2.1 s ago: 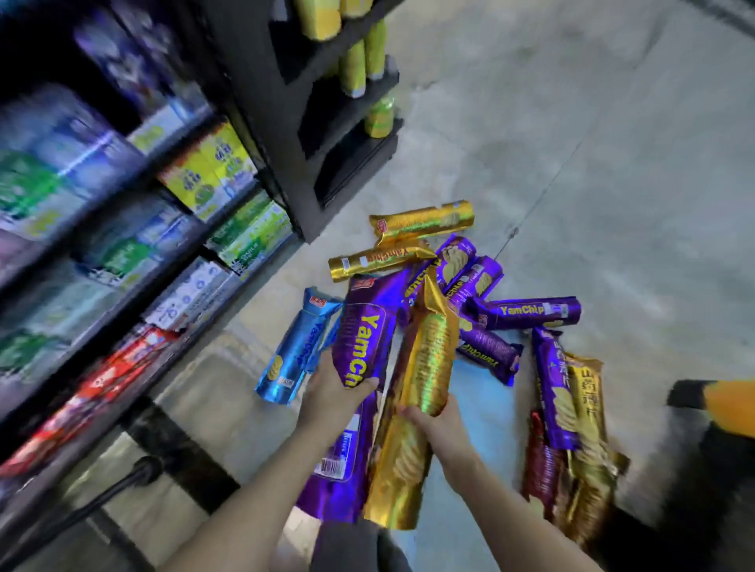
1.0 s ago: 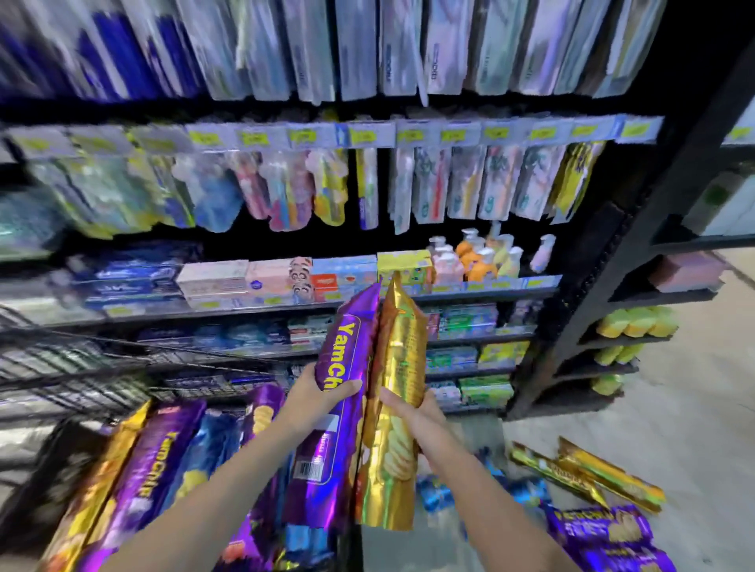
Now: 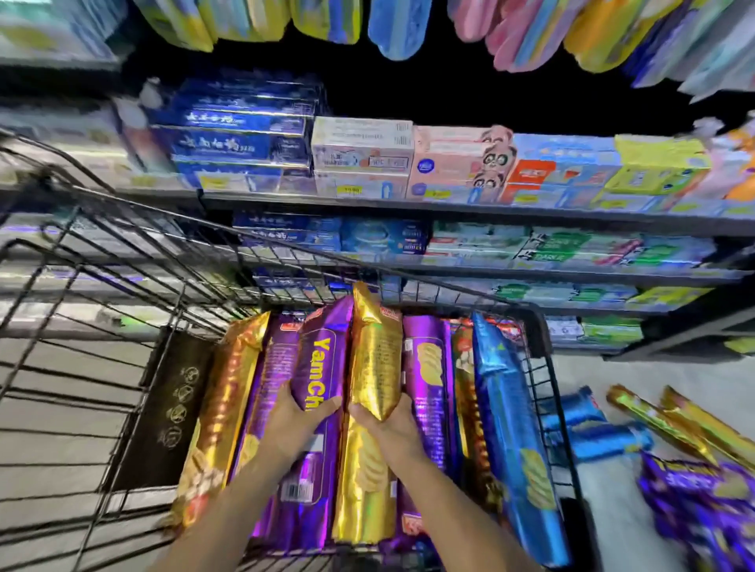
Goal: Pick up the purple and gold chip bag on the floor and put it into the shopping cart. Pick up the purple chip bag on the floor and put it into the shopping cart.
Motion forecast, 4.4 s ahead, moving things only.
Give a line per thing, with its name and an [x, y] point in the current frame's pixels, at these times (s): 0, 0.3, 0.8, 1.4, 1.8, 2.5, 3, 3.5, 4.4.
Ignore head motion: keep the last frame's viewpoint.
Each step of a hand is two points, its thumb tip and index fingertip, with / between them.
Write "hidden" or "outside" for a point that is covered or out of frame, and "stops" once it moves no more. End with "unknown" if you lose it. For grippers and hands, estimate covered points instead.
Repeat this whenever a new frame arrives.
purple chip bag: [711, 565] [711, 565] [711, 565] [711, 565] [711, 565] [722, 564] outside outside [681, 497]
left hand: [345, 400]/[313, 389] [345, 403]/[310, 387] [585, 340]/[546, 282] outside outside outside outside outside [669, 459]/[609, 408]
right hand: [346, 408]/[383, 395] [354, 410]/[383, 404] [643, 413]/[645, 395] outside outside outside outside outside [688, 444]/[705, 437]

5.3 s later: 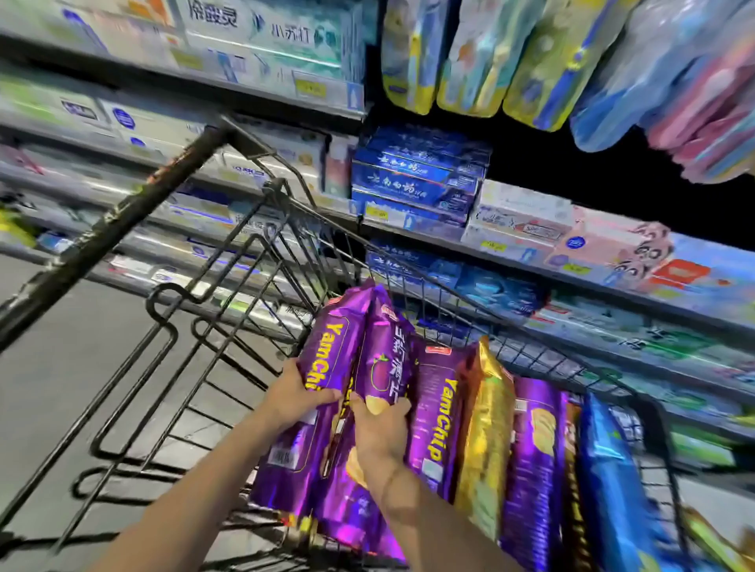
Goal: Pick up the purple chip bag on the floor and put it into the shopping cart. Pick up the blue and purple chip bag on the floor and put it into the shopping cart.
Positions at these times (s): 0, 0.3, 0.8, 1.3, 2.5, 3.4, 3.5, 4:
purple chip bag: [313, 401] [316, 402] [352, 396] stops
purple chip bag: [372, 419] [367, 430] [399, 398] stops
blue chip bag: [665, 569] [665, 569] [665, 569] [665, 569] outside outside outside outside
left hand: [348, 399]/[309, 375] [344, 403]/[324, 384] [614, 395]/[593, 323] outside outside/[685, 553] outside outside outside
right hand: [356, 391]/[399, 402] [353, 395]/[395, 392] [655, 427]/[679, 399] outside outside outside outside outside

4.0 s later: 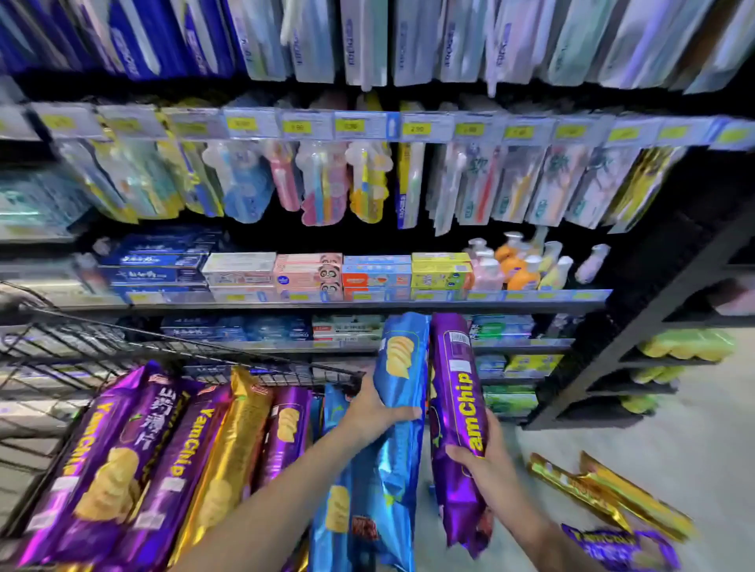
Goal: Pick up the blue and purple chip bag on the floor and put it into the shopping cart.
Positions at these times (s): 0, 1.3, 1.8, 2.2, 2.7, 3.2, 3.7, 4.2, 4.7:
blue chip bag: [395, 436] [254, 478] [255, 444] stops
purple chip bag: [460, 427] [301, 473] [302, 460] stops
blue chip bag: [467, 487] [467, 487] [467, 487] [467, 487] [467, 487] [475, 485] [491, 490] [575, 456] [545, 412]
purple chip bag: [619, 548] [619, 548] [619, 548] [619, 548] [619, 548] [614, 550] [615, 568] [673, 497] [610, 414]
left hand: [428, 413]/[390, 378] [278, 453]/[259, 435] [370, 401]/[350, 367] [543, 459]/[516, 418] [528, 490]/[511, 458] [495, 498]/[485, 465] [506, 496]/[497, 468] [594, 442]/[565, 423] [557, 382]/[535, 373]
right hand: [443, 458]/[465, 412] [277, 478]/[325, 440] [435, 450]/[469, 442] [642, 529]/[676, 535] [643, 554]/outside [591, 523]/[622, 560] [600, 553]/outside [659, 504]/[689, 498] [589, 422]/[625, 398]

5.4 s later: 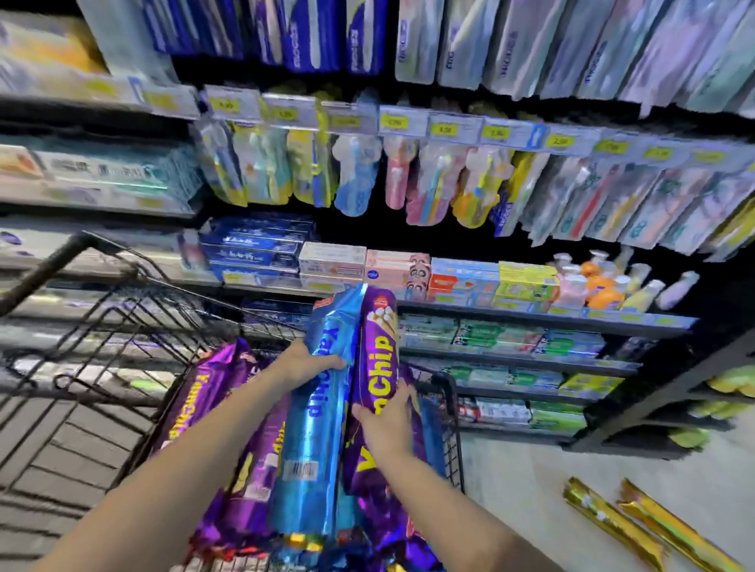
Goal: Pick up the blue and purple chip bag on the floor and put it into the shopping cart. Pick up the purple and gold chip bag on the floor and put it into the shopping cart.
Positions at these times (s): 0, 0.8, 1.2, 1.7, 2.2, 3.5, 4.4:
blue chip bag: [316, 413] [255, 448] [280, 379] stops
purple chip bag: [377, 407] [305, 446] [304, 422] stops
left hand: [349, 366]/[331, 361] [279, 407]/[271, 402] [437, 359]/[409, 315] outside outside outside outside
right hand: [353, 402]/[398, 379] [290, 443]/[330, 421] [468, 398]/[495, 386] outside outside outside outside

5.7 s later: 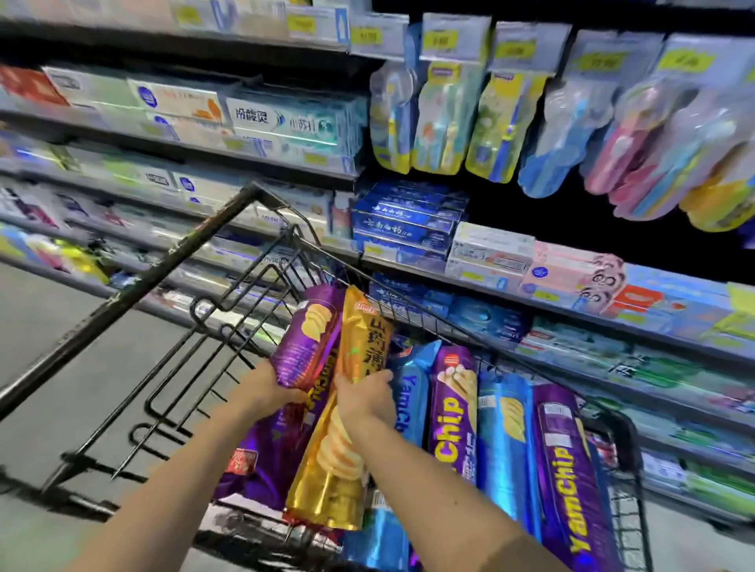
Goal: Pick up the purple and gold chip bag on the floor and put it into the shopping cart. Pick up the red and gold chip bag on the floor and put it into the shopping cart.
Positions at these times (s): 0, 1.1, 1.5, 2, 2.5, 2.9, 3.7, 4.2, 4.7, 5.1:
gold chip bag: [344, 407] hidden hidden hidden hidden hidden hidden hidden [358, 415] hidden
red chip bag: outside outside outside outside outside outside hidden outside [522, 448] [348, 422]
gold chip bag: outside outside outside outside outside outside hidden hidden [610, 495] [429, 447]
left hand: [304, 402]/[281, 376] outside unknown
right hand: [340, 371]/[379, 380] outside unknown

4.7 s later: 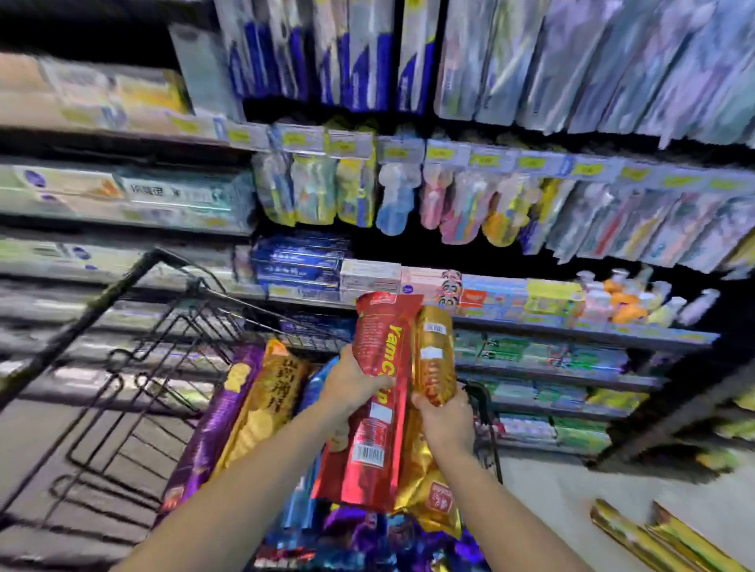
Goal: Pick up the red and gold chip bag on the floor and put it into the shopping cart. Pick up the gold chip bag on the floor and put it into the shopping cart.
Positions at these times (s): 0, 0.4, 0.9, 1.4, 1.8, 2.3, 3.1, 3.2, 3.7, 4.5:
red chip bag: [372, 401] [256, 421] [267, 429] [330, 342] hidden hidden hidden hidden hidden hidden
gold chip bag: [432, 419] [333, 431] [335, 446] [325, 372] stops
gold chip bag: [637, 539] [637, 539] [637, 539] [637, 539] [637, 539] [637, 539] [627, 545] [622, 548] [640, 536] [739, 453]
gold chip bag: [702, 543] [702, 543] [702, 543] [702, 543] [702, 543] [702, 543] [703, 554] [700, 556] [752, 563] outside
left hand: [397, 382]/[367, 358] [289, 400]/[265, 382] [301, 399]/[262, 372] [548, 381]/[533, 334] outside outside/[749, 484] [645, 549]/[651, 516] [639, 556]/[641, 522] [683, 541]/[657, 512] outside
right hand: [412, 394]/[445, 400] [312, 404]/[351, 401] [331, 403]/[369, 401] [589, 410]/[623, 405] outside outside [707, 561]/[714, 526] [701, 566]/[705, 526] [753, 553]/outside outside

